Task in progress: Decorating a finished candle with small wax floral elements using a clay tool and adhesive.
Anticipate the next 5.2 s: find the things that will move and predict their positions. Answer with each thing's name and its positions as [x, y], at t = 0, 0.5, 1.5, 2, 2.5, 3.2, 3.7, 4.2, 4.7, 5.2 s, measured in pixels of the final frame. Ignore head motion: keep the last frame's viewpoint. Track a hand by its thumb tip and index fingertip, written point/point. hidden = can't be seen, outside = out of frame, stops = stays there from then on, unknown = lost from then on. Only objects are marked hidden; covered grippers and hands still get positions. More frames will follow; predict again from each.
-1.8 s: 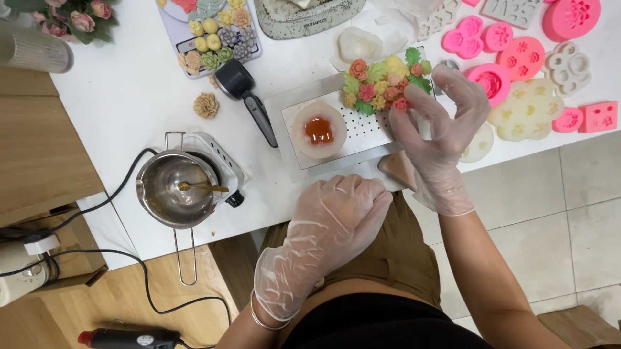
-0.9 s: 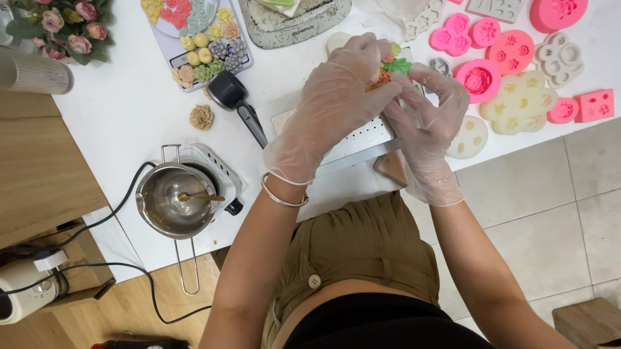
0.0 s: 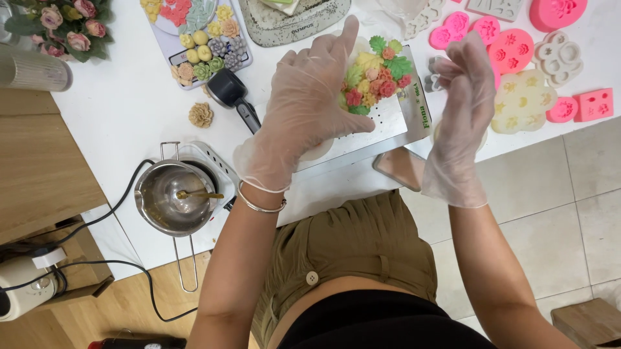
candle covered in colorful wax flowers: [375, 78] [371, 82] [377, 77] [361, 79] [362, 80] [364, 79] [364, 79] [365, 77] [369, 80] [355, 69]
small red wax flower: [387, 88] [387, 88] [387, 88] [387, 88] [371, 94] [375, 93] [375, 93] [374, 92] [373, 95] [365, 94]
left hand: [369, 129]/[349, 14] [333, 115]/[349, 28] [372, 113]/[380, 33] [325, 132]/[313, 58] [358, 106]/[352, 45] [362, 103]/[357, 57] [354, 99]/[358, 57] [360, 100]/[362, 53] [377, 106]/[370, 71] [359, 113]/[348, 121]
right hand: [454, 80]/[463, 42] [464, 57]/[419, 46] [448, 91]/[441, 70] [412, 105]/[435, 82] [364, 101]/[387, 86] [368, 101]/[387, 91] [366, 98]/[389, 91] [365, 99]/[388, 90] [422, 91]/[433, 82] [421, 88]/[427, 79]

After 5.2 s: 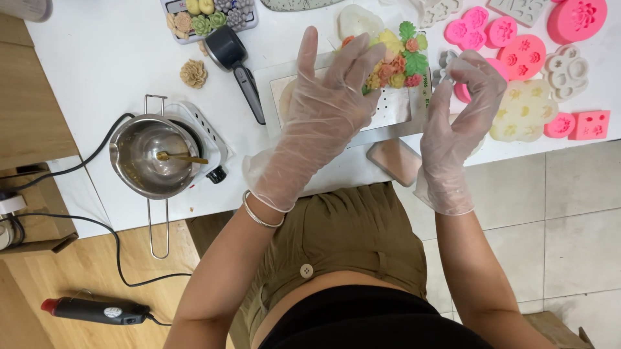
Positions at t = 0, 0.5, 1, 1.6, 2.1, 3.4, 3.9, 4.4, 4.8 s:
yellow-handled clay tool: hidden hidden hidden hidden outside [451, 124] [453, 116] [452, 110] [460, 116]
candle covered in colorful wax flowers: [386, 60] [386, 60] [386, 60] [386, 60] [386, 60] [398, 41] [394, 39] stops
small red wax flower: [386, 82] [377, 77] [369, 73] [369, 73] [369, 73] hidden hidden hidden hidden
left hand: [373, 102]/[361, 109] [382, 141]/[378, 104] [329, 179]/[334, 155] [313, 172]/[314, 151] [356, 118]/[339, 62] [398, 77]/[392, 13] [392, 76]/[388, 13] [390, 80]/[384, 14] [390, 81]/[384, 15]
right hand: [442, 85]/[451, 76] [492, 72]/[503, 62] outside outside outside [424, 79]/[409, 78] [423, 82]/[425, 89] [419, 77]/[421, 90] [425, 83]/[426, 98]

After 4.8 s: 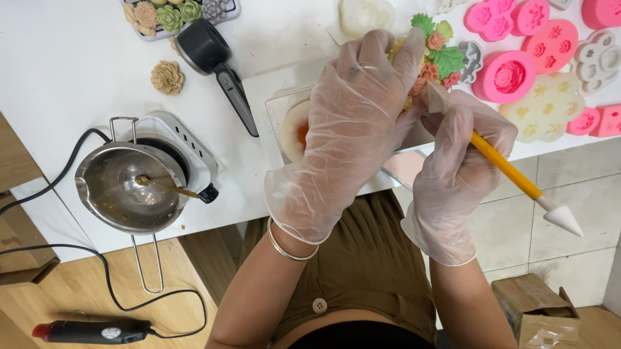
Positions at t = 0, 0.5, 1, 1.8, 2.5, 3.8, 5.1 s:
yellow-handled clay tool: [501, 162] [501, 161] [511, 165] [497, 162] [506, 158] [526, 166] [507, 154]
right hand: [459, 117]/[457, 129] [456, 113]/[458, 117] [469, 121]/[464, 131] [456, 115]/[459, 118] [458, 112]/[458, 115] [482, 125]/[482, 133] [449, 117]/[460, 112]

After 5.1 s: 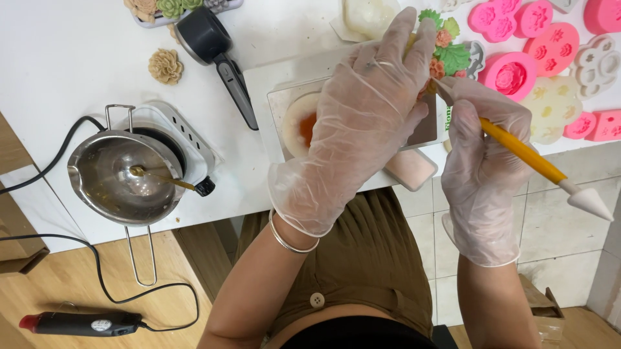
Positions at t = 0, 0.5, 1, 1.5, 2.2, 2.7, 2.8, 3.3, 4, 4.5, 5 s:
yellow-handled clay tool: [519, 147] [517, 146] [529, 138] [526, 148] [521, 125] [522, 92] [523, 93] [527, 111] [551, 141] [528, 144] [517, 135]
candle covered in colorful wax flowers: [429, 55] [429, 55] [430, 53] [431, 55] [432, 59] [433, 61] [433, 61] [434, 58] [428, 57] [419, 62] [424, 62]
left hand: [417, 107]/[424, 19] [416, 106]/[425, 19] [417, 107]/[425, 19] [417, 105]/[425, 18] [415, 101]/[423, 23] [418, 95]/[421, 25] [417, 93]/[421, 24] [409, 86]/[422, 22] [440, 126]/[439, 25] [414, 90]/[401, 17] [423, 108]/[415, 28]
right hand: [461, 109]/[472, 105] [459, 108]/[465, 110] [469, 104]/[470, 110] [471, 109]/[473, 113] [458, 93]/[462, 98] [480, 78]/[469, 87] [484, 85]/[471, 88] [482, 91]/[470, 94] [533, 113]/[500, 112] [485, 115]/[482, 120] [463, 107]/[460, 110]

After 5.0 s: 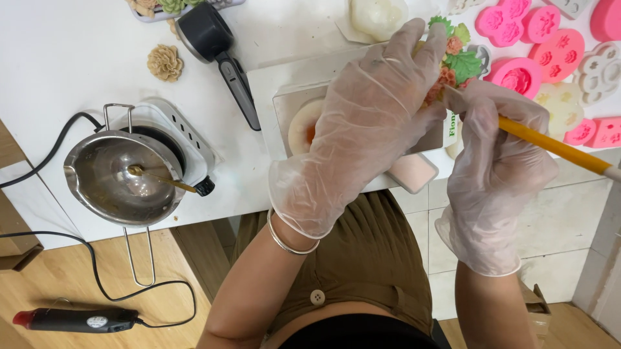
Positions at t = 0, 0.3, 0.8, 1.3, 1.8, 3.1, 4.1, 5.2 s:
yellow-handled clay tool: [539, 139] [532, 142] [544, 114] [581, 135] [554, 147] [518, 165] [519, 162] [535, 118]
left hand: [437, 108]/[433, 25] [446, 101]/[436, 24] [437, 105]/[436, 26] [457, 119]/[451, 31] [430, 88]/[423, 46] [440, 91]/[437, 25] stops
right hand: [483, 109]/[478, 112] [473, 100]/[471, 107] [508, 91]/[492, 98] [579, 147]/[551, 132] [521, 126]/[517, 122] [473, 115]/[467, 116] [472, 112]/[467, 112] [493, 105]/[480, 106]

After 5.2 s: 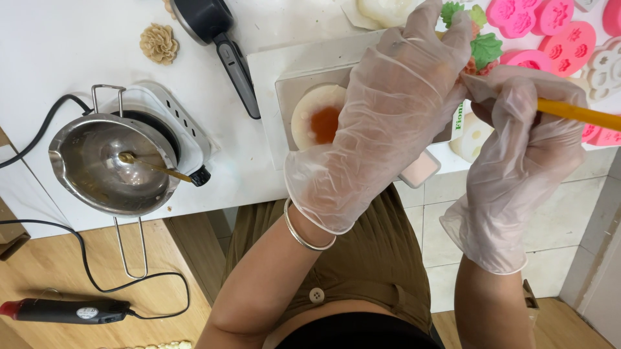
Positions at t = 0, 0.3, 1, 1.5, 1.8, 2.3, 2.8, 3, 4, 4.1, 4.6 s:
yellow-handled clay tool: [565, 111] [562, 118] [590, 152] [543, 170] [548, 171] [553, 171] [564, 155] [561, 154] [583, 153] [575, 156] [555, 163]
candle covered in colorful wax flowers: [466, 47] [465, 47] [464, 50] [459, 55] [469, 57] [479, 59] [481, 58] [480, 58] [470, 59] [472, 58] [475, 55]
left hand: [453, 81]/[457, 11] [453, 80]/[456, 11] [458, 65]/[455, 13] [442, 117]/outside [440, 109]/outside [446, 106]/outside [446, 98]/outside [442, 102]/outside [447, 110]/outside [446, 111]/outside [447, 116]/outside
right hand: [518, 97]/[503, 98] [515, 103]/[501, 109] [564, 135]/[549, 124] [488, 125]/[500, 124] [498, 124]/[504, 120] [500, 119]/[511, 114] [511, 116]/[518, 109] [504, 118]/[509, 108] [539, 120]/[536, 118] [525, 118]/[526, 116] [501, 114]/[504, 107]

